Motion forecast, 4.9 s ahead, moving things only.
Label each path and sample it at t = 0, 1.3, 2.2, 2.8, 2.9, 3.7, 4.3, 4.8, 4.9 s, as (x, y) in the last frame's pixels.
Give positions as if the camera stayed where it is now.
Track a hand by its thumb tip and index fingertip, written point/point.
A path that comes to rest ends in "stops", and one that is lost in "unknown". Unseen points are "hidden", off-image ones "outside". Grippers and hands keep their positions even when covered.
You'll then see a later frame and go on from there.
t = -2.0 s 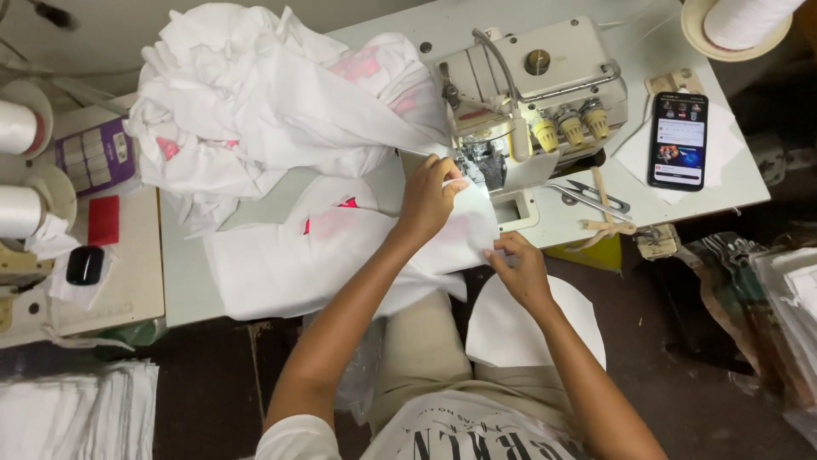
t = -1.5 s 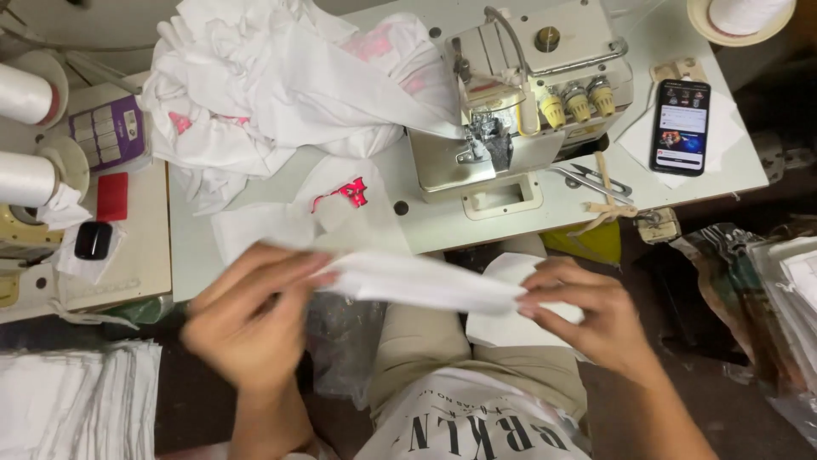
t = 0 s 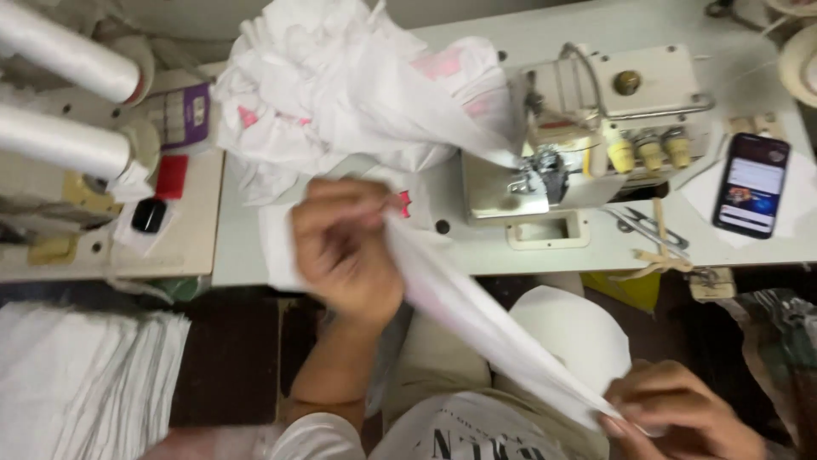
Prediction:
plain white fabric panel: (492, 319) (484, 234) (433, 198) (457, 183) (444, 182) (404, 124) stops
white fabric panel with pink Hello Kitty print: (466, 313) (497, 204) hidden hidden hidden (430, 126) stops
left hand: (365, 204)/(366, 216) (490, 178)/(467, 149) (509, 170)/(501, 137) (445, 148)/(428, 129) (433, 173)/(404, 155) (367, 177)/(332, 162) (389, 210)/(387, 199) (386, 198)/(384, 204) (384, 198)/(387, 202)
right hand: (601, 426)/(622, 409) (531, 225)/(530, 231) (535, 231)/(534, 237) (555, 232)/(554, 252) (568, 244)/(570, 264) (525, 277)/(540, 307) (485, 284)/(491, 303) (423, 260)/(429, 256) (396, 246)/(399, 221)

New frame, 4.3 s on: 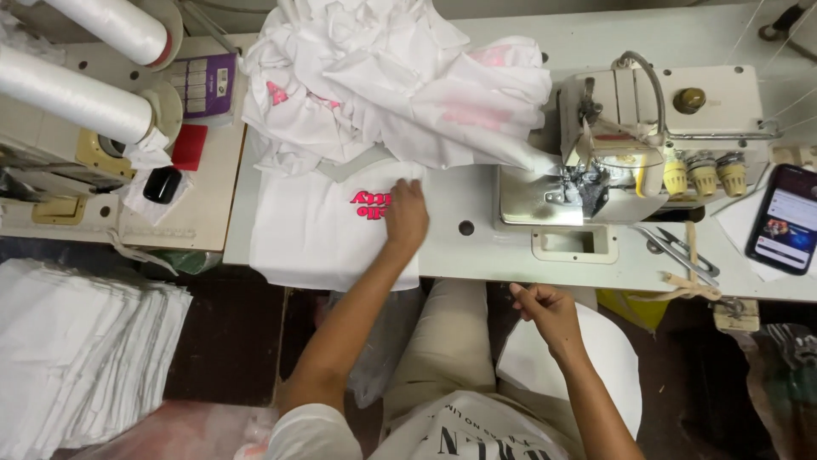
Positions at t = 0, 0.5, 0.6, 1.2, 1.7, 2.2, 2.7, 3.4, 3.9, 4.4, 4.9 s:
white fabric panel with pink Hello Kitty print: (334, 230) (333, 232) (334, 232) (367, 237) (399, 248) (455, 249) (457, 250) (457, 250) (457, 250) (457, 250) (506, 254)
plain white fabric panel: (568, 364) (568, 364) (568, 364) (568, 364) (568, 364) (568, 364) (568, 364) (590, 364) (606, 354) (491, 299) (492, 265)
left hand: (415, 200)/(414, 188) (413, 187)/(410, 193) (411, 187)/(413, 191) (346, 216)/(343, 217) (497, 171)/(499, 169) (570, 217)/(564, 168) (522, 379)/(530, 365) (519, 374)/(524, 359) (550, 295)/(549, 297) (586, 195)/(576, 194) (566, 214)/(557, 212)
right hand: (512, 287)/(516, 307) (453, 256)/(458, 253) (426, 239)/(432, 214) (408, 254)/(404, 224) (479, 273)/(477, 266) (555, 294)/(557, 291) (619, 368)/(619, 359) (552, 404)/(548, 383) (665, 396)/(660, 382) (554, 332)/(554, 344) (552, 286)/(550, 284)

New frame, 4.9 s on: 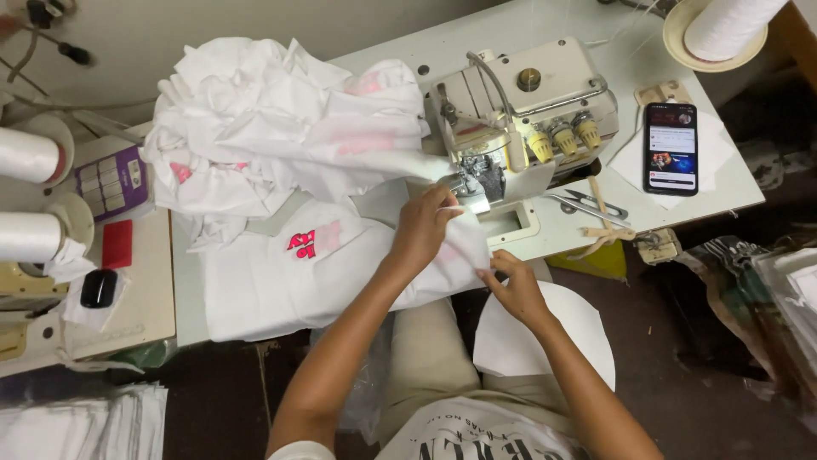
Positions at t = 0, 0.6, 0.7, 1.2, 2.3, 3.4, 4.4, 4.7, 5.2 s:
white fabric panel with pink Hello Kitty print: (440, 256) (416, 288) (417, 290) (409, 308) (459, 231) (395, 166) (359, 126) (357, 133) (367, 162)
plain white fabric panel: (421, 271) (416, 310) (417, 318) (406, 322) (444, 243) (375, 212) (340, 143) (343, 151) (346, 169)
left hand: (460, 207)/(454, 208) (316, 262)/(319, 257) (327, 265)/(326, 256) (299, 286)/(298, 288) (460, 199)/(460, 181) (445, 173)/(430, 144) (266, 137)/(272, 102) (288, 125)/(264, 97) (345, 227)/(346, 232)
right hand: (479, 274)/(477, 272) (523, 333)/(520, 314) (531, 325)/(528, 314) (522, 365)/(532, 355) (498, 244)/(499, 239) (480, 223)/(480, 230) (516, 257)/(519, 281) (480, 268)/(487, 294) (407, 283)/(413, 298)

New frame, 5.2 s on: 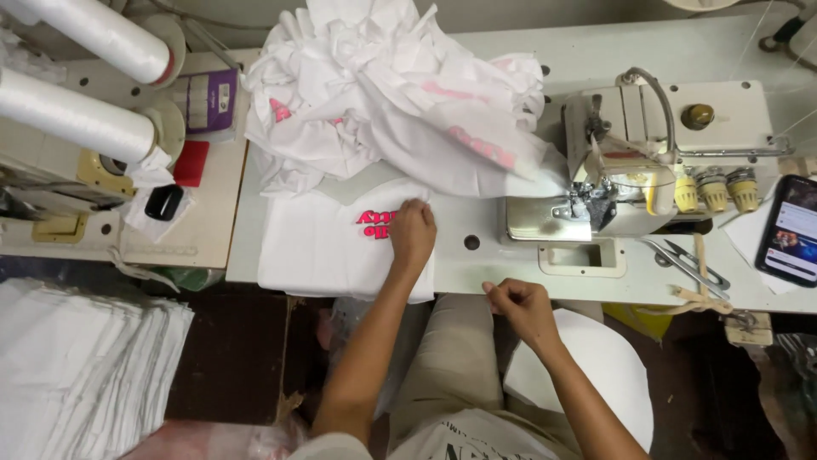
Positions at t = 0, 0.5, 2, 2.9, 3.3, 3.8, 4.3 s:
white fabric panel with pink Hello Kitty print: (342, 249) (351, 249) (464, 261) (473, 265) (473, 265) (473, 265) (520, 278)
plain white fabric panel: (581, 371) (581, 371) (581, 371) (594, 374) (598, 376) (492, 312) (497, 298)
left hand: (426, 208)/(425, 213) (423, 190)/(421, 189) (572, 250)/(575, 222) (542, 356)/(553, 355) (546, 313)/(550, 313) (581, 211)/(570, 213) (571, 236)/(566, 237)
right hand: (485, 287)/(487, 304) (420, 243)/(436, 200) (567, 331)/(574, 320) (580, 399)/(583, 387) (679, 407)/(667, 396) (567, 329)/(570, 324) (560, 309)/(561, 308)

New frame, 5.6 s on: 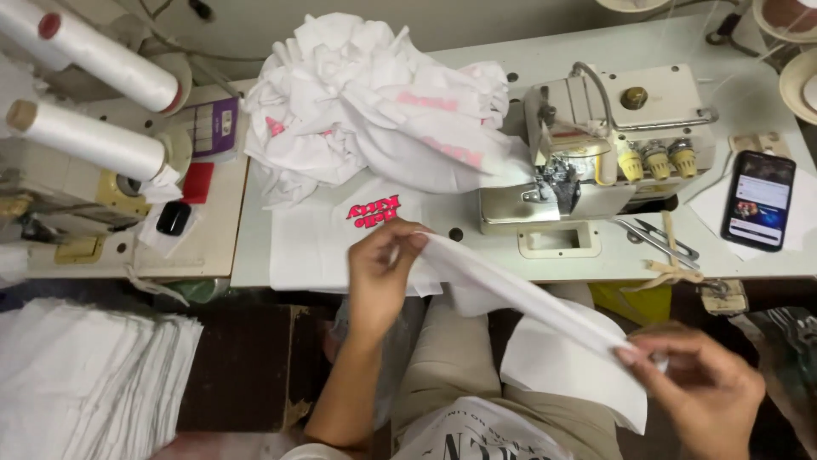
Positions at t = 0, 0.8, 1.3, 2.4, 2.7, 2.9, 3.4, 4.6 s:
white fabric panel with pink Hello Kitty print: (504, 287) (513, 232) (507, 213) (449, 170) (436, 167) (437, 168) (450, 104) (460, 103)
plain white fabric panel: (517, 294) (475, 241) (492, 237) (450, 198) (481, 184) (464, 194) (438, 122) (434, 131)
left hand: (423, 233)/(429, 238) (547, 216)/(548, 198) (517, 165)/(518, 150) (512, 147)/(502, 115) (484, 143)/(471, 117) (449, 195)/(435, 190) (381, 107)/(392, 90) (396, 174)/(399, 177)
right hand: (618, 354)/(634, 344) (553, 249)/(552, 249) (540, 250)/(547, 251) (545, 207)/(544, 221) (551, 214)/(547, 230) (564, 242)/(560, 256) (557, 261)/(558, 284) (435, 235)/(433, 227)

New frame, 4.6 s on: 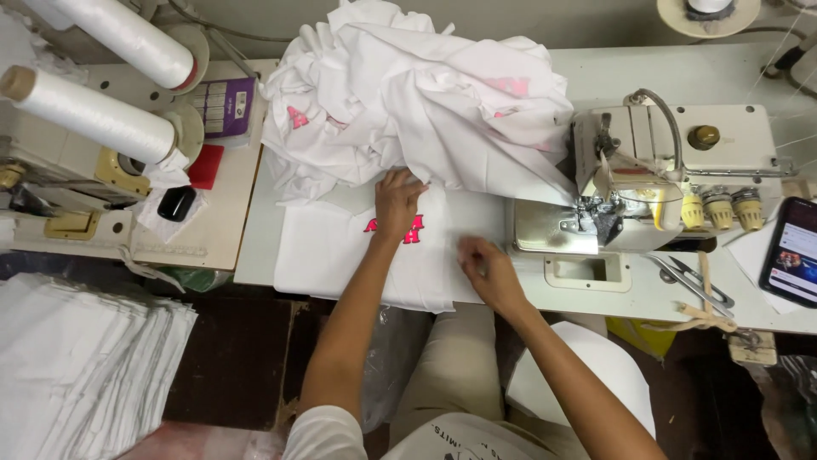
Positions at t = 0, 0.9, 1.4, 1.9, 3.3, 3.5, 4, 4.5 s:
white fabric panel with pink Hello Kitty print: (357, 249) (505, 307) (536, 278) (637, 295) (637, 295) (637, 295) (576, 285) outside
plain white fabric panel: (581, 381) (581, 381) (581, 381) (581, 381) (539, 348) (518, 322) (490, 276) (532, 289)
left hand: (423, 186)/(425, 189) (562, 209)/(563, 209) (569, 219)/(581, 198) (515, 397)/(526, 398) (532, 260)/(527, 253) (605, 235)/(595, 226) (559, 227)/(546, 221) (669, 309)/(675, 288)
right hand: (465, 260)/(463, 251) (545, 324)/(537, 318) (562, 330)/(567, 326) (603, 400)/(601, 390) (584, 416)/(581, 405) (576, 364)/(575, 359) (568, 313)/(568, 305) (557, 302)/(568, 287)

